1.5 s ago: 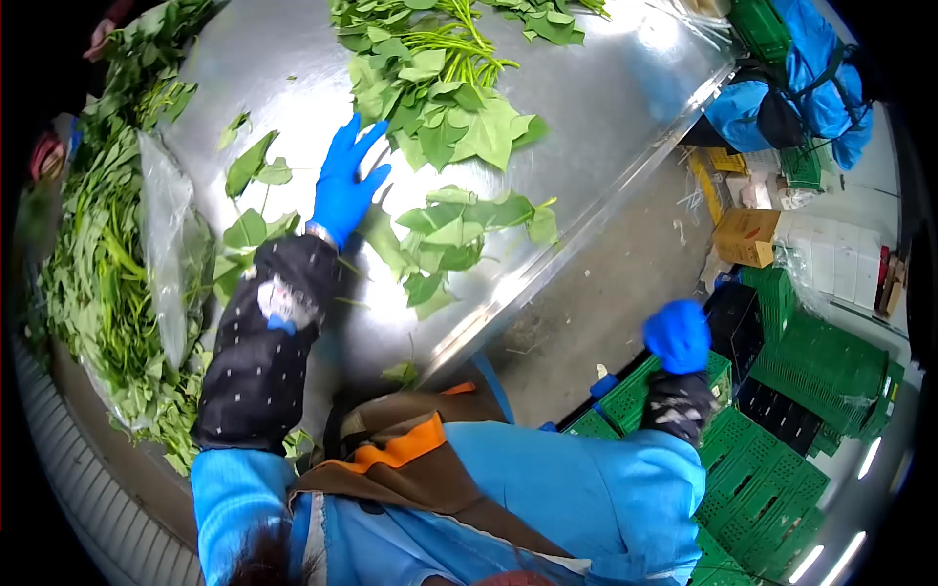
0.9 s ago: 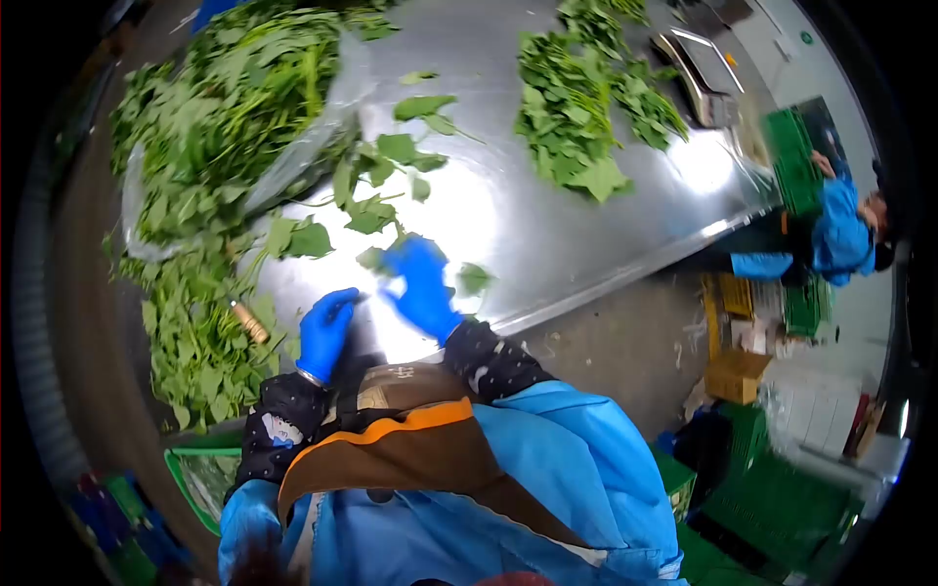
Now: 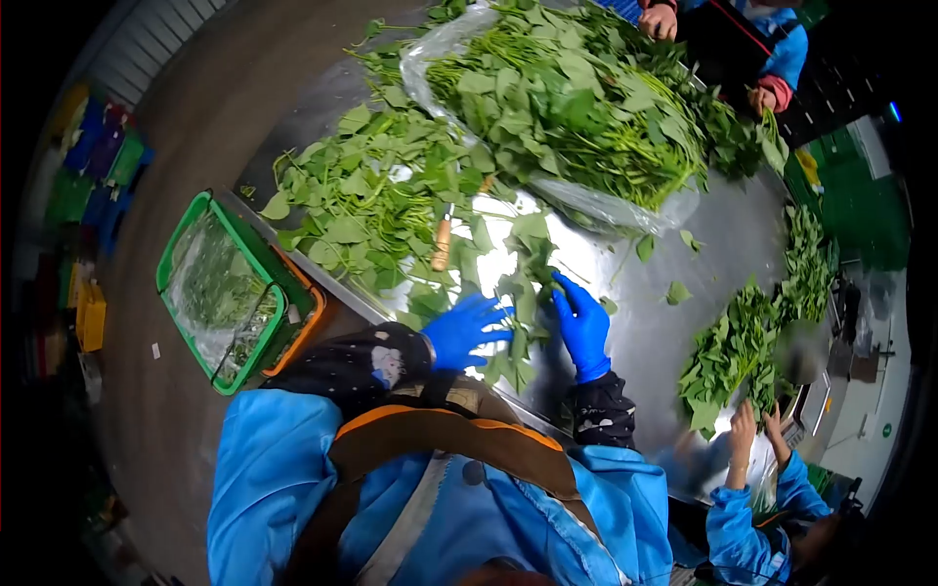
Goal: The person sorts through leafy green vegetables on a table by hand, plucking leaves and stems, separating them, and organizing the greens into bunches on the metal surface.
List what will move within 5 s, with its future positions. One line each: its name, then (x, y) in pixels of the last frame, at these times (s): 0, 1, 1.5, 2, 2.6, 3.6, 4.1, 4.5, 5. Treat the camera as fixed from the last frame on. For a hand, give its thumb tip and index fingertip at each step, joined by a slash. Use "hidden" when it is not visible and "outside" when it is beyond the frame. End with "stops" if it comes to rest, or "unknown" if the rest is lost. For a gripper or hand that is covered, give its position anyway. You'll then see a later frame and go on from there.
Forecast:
large bundle of leafy greens: hidden hidden (654, 122) (656, 120) (663, 102) (764, 75) (385, 192) (368, 228) (338, 174)
loose leaf scraps: (520, 286) (496, 256) stops
left hand: (487, 359)/(511, 336) (335, 179)/(348, 158) (328, 225)/(336, 202) (334, 239)/(342, 222) (334, 231)/(340, 217) (339, 214)/(347, 206) (353, 151)/(364, 77) (393, 245)/(411, 236) (370, 191)/(383, 172)
right hand: (556, 296)/(560, 278) (597, 259)/(622, 248) (648, 140)/(686, 176) (667, 150)/(679, 165) (684, 122)/(702, 140) (711, 128)/(726, 107) (412, 222)/(450, 170) (425, 242)/(424, 212) (408, 162)/(406, 108)

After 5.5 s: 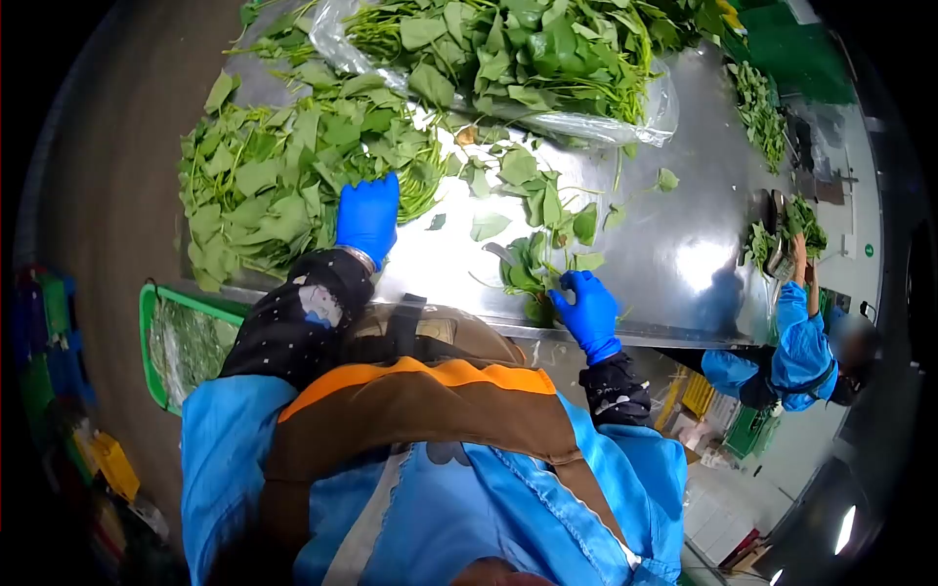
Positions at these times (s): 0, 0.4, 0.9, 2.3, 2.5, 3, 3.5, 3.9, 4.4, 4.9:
curved knife with wooden handle: hidden (539, 265) (462, 221) (491, 209) (552, 201) (485, 98) (611, 232) (582, 291) stops
large bundle of leafy greens: (352, 176) (341, 184) (340, 185) (365, 248) (378, 221) (477, 107) (434, 187) (439, 194) (389, 268) (389, 268)
small bunch of leafy stems: hidden hidden hidden hidden hidden hidden hidden hidden (450, 154) (464, 88)
left hand: (379, 212)/(390, 178) (377, 214)/(388, 181) (378, 216)/(381, 182) (391, 221)/(391, 184) (401, 218)/(421, 175) (500, 254)/(493, 186) (362, 205)/(362, 193) (412, 207)/(400, 192) (405, 226)/(396, 182) (432, 213)/(425, 186)
right hand: (554, 293)/(568, 282) (550, 298)/(556, 279) (476, 241)/(475, 226) (471, 216)/(483, 195) (521, 219)/(498, 213) (457, 130)/(449, 92) (594, 258)/(605, 249) (466, 247)/(466, 229) (449, 156)/(439, 158) (471, 115)/(444, 104)

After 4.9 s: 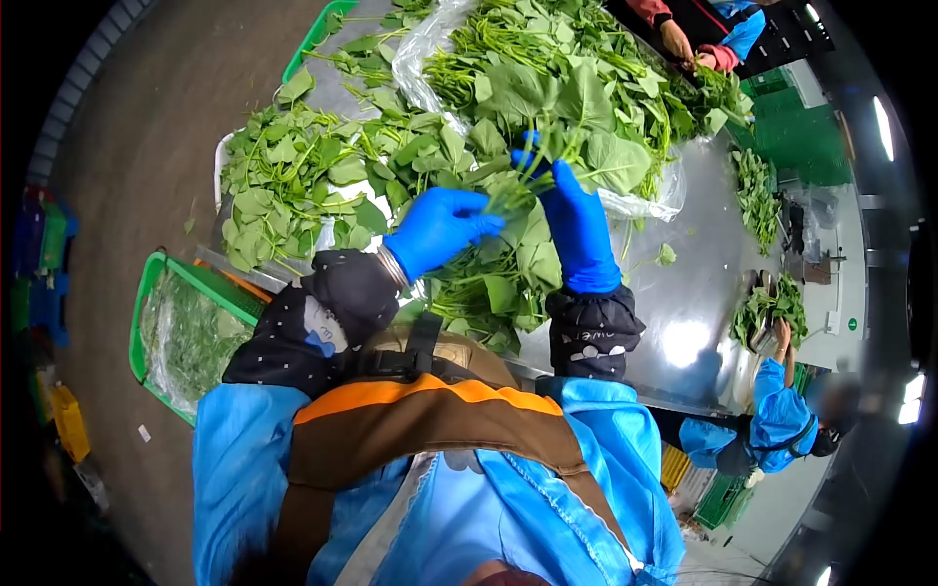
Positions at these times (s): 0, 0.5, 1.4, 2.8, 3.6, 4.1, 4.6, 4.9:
large bundle of leafy greens: (484, 271) (484, 271) (484, 271) (484, 271) (484, 271) (490, 240) (475, 209) (435, 219)
small bunch of leafy stems: (545, 146) (535, 152) (393, 168) (438, 183) (381, 160) (421, 196) (390, 183) (339, 150)
left hand: (501, 239)/(490, 219) (469, 205)/(477, 196) (442, 215)/(449, 225) (483, 271)/(475, 262) (433, 219)/(453, 211) (459, 283)/(448, 232) (411, 231)/(405, 233) (330, 210)/(307, 190)
right hand: (551, 168)/(527, 155) (519, 180)/(506, 177) (485, 264)/(483, 248) (490, 251)/(493, 246) (471, 227)/(477, 231) (505, 317)/(504, 317) (578, 232)/(580, 200) (476, 289)/(473, 271)

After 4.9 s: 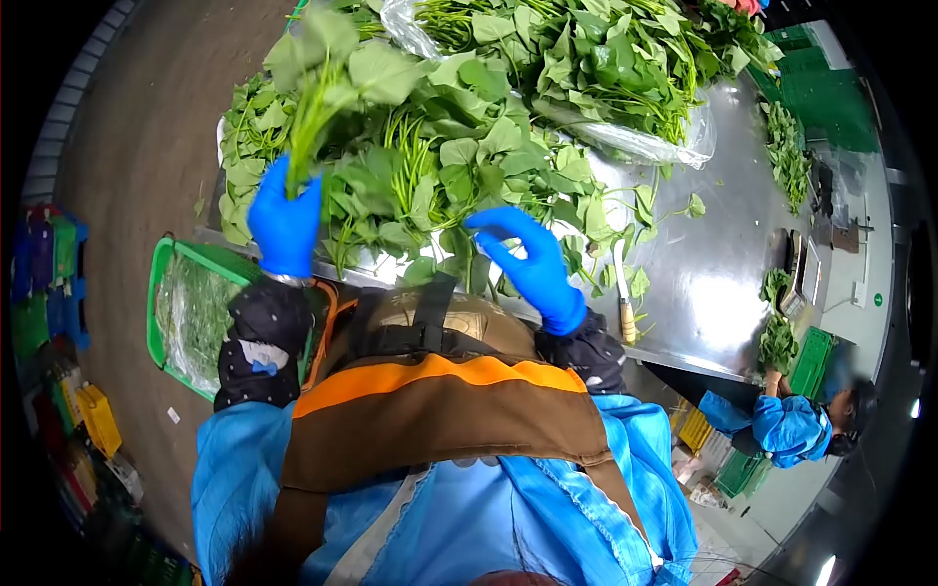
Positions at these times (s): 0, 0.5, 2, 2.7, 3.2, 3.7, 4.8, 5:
small bunch of leafy stems: (319, 105) (296, 138) (291, 142) (315, 144) (403, 131) (416, 134) (312, 154) (348, 137)
left hand: (315, 171)/(289, 153) (340, 167)/(353, 164) (319, 163)/(337, 163) (376, 147)/(387, 145) (468, 177)/(461, 184) (472, 183)/(471, 187) (383, 165)/(382, 158) (427, 179)/(414, 159)
right hand: (483, 245)/(479, 224) (438, 206)/(448, 196) (557, 195)/(558, 189) (480, 198)/(480, 186) (485, 235)/(488, 219) (541, 217)/(530, 193) (466, 171)/(472, 165) (454, 196)/(460, 189)

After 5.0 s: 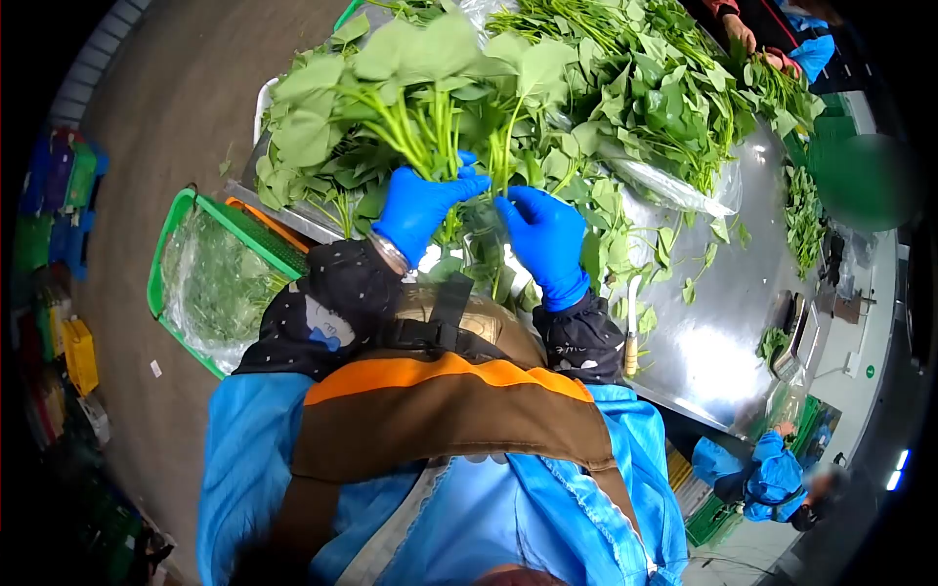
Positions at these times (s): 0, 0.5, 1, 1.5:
small bunch of leafy stems: (413, 125) (460, 137) (473, 161) (450, 134)
left hand: (482, 181)/(471, 160) (479, 185)/(481, 181) (501, 215)/(498, 217) (465, 176)/(479, 174)
right hand: (501, 203)/(507, 198) (498, 217)/(500, 211) (470, 249)/(471, 237) (506, 218)/(490, 213)

